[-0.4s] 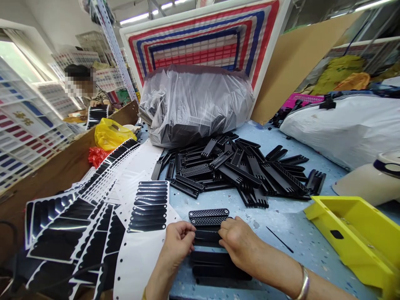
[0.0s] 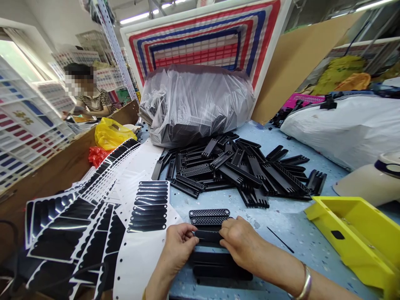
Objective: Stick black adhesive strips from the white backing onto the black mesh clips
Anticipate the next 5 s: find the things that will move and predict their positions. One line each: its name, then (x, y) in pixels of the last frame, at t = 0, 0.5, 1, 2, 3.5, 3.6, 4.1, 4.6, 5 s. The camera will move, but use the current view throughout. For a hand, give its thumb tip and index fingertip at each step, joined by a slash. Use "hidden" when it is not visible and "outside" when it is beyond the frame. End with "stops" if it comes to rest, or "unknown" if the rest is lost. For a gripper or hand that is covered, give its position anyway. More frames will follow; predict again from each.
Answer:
left hand: (198, 239)/(199, 233) (198, 239)/(200, 233) (198, 239)/(200, 233) (197, 240)/(201, 235) (200, 228)/(199, 235) (200, 229)/(199, 236) (201, 231)/(199, 236) (203, 230)/(199, 237) (204, 230)/(199, 237)

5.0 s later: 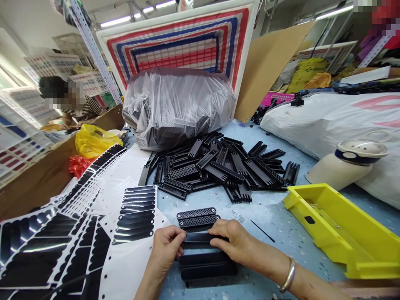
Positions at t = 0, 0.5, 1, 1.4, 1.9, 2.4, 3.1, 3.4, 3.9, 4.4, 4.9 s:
glossy black adhesive strip: (199, 238) (200, 237) (205, 236) (208, 236) (222, 236) stops
thin black pick tool: (262, 231) (262, 231) (262, 231) (262, 231) (260, 229) (249, 240) (231, 243) (230, 242) (231, 241) (231, 241) hidden
left hand: (190, 231)/(187, 238) (191, 231)/(187, 238) (189, 233)/(187, 238) (195, 239)/(199, 236) (214, 242)/(218, 243) (214, 245)/(219, 248) (214, 241)/(218, 248) stops
right hand: (212, 241)/(207, 245) (213, 236)/(208, 246) (234, 233)/(227, 231) (233, 245)/(222, 232) (258, 226)/(258, 234) (249, 240)/(240, 242) (242, 247)/(230, 252) (242, 246)/(231, 253) (245, 246)/(236, 257) (247, 247)/(239, 261) (246, 249)/(236, 262)

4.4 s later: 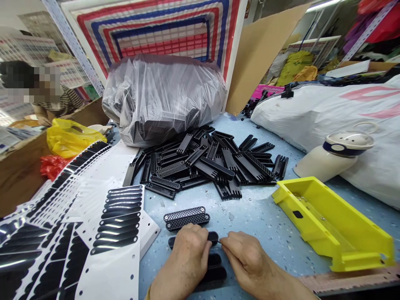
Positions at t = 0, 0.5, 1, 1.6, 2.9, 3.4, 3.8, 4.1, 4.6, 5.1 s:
glossy black adhesive strip: (211, 238) (212, 238) (211, 238) (213, 242) (213, 242) (212, 242) (213, 242) (213, 242) (173, 246) (174, 247)
thin black pick tool: (219, 242) hidden hidden (225, 240) hidden hidden (218, 233) hidden hidden hidden
left hand: (203, 241)/(208, 248) (203, 242)/(208, 250) (203, 244)/(208, 251) (207, 248)/(209, 252) stops
right hand: (236, 247)/(228, 263) (235, 249)/(225, 264) (228, 245)/(220, 259) (231, 237)/(225, 249) (225, 236)/(222, 242) (225, 238)/(223, 247) (223, 231)/(221, 241) (225, 233)/(218, 241) (223, 251)/(220, 256) (225, 245)/(218, 249)

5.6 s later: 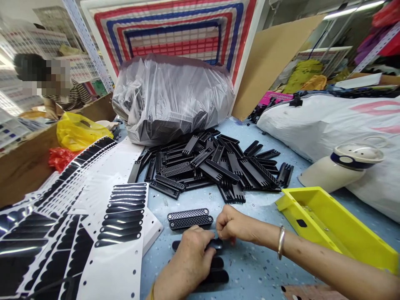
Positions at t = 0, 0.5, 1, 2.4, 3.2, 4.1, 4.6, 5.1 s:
glossy black adhesive strip: (215, 244) (216, 246) (216, 246) (210, 244) (203, 244) stops
left hand: (210, 251)/(219, 246) (209, 251)/(218, 248) (210, 253)/(222, 245) (207, 251)/(215, 239) (193, 250)/(197, 243) (192, 249)/(195, 246) (193, 249)/(193, 253) (193, 248)/(194, 251)
right hand: (223, 239)/(223, 240) (223, 239)/(220, 241) (220, 239)/(220, 241) (218, 245)/(220, 251) (216, 239)/(223, 247) (219, 237)/(224, 245) (221, 236)/(222, 246) (220, 236)/(221, 245)

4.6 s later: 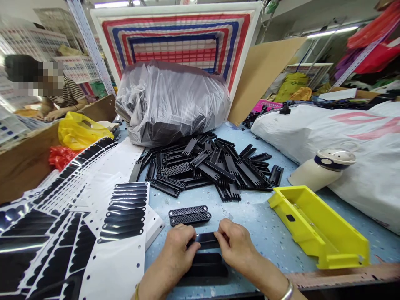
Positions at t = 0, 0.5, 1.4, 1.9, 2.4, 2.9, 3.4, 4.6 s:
glossy black adhesive strip: (204, 239) (204, 239) (201, 242) (201, 243) (201, 242) (207, 245) hidden (193, 250)
white backing sheet with black strips: (121, 238) (121, 238) (121, 238) (121, 238) (121, 238) (121, 238) (121, 238) (145, 224)
glossy black adhesive strip: hidden hidden hidden hidden hidden hidden (127, 231) (137, 256)
left hand: (194, 243)/(194, 246) (194, 243)/(194, 245) (195, 242)/(196, 243) (195, 242)/(196, 243) (195, 243)/(194, 244) (193, 229)/(196, 240) (92, 252)/(90, 248) (134, 246)/(141, 246)
right hand: (219, 231)/(221, 240) (219, 231)/(220, 239) (219, 230)/(223, 238) (211, 224)/(218, 232) (209, 224)/(220, 240) (210, 227)/(220, 240) (174, 224)/(172, 222) (125, 241)/(135, 252)

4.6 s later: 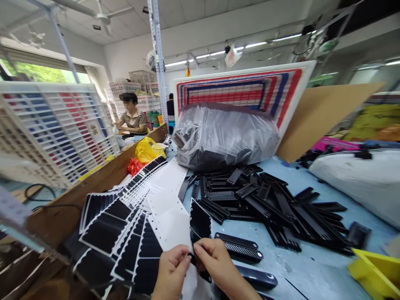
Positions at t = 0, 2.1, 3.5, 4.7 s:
white backing sheet with black strips: (199, 238) (175, 235) stops
glossy black adhesive strip: (197, 262) (245, 261) (245, 257) (235, 251)
right hand: (187, 245)/(191, 259) (268, 273)/(264, 281) (266, 266)/(262, 271) (247, 254)/(238, 245)

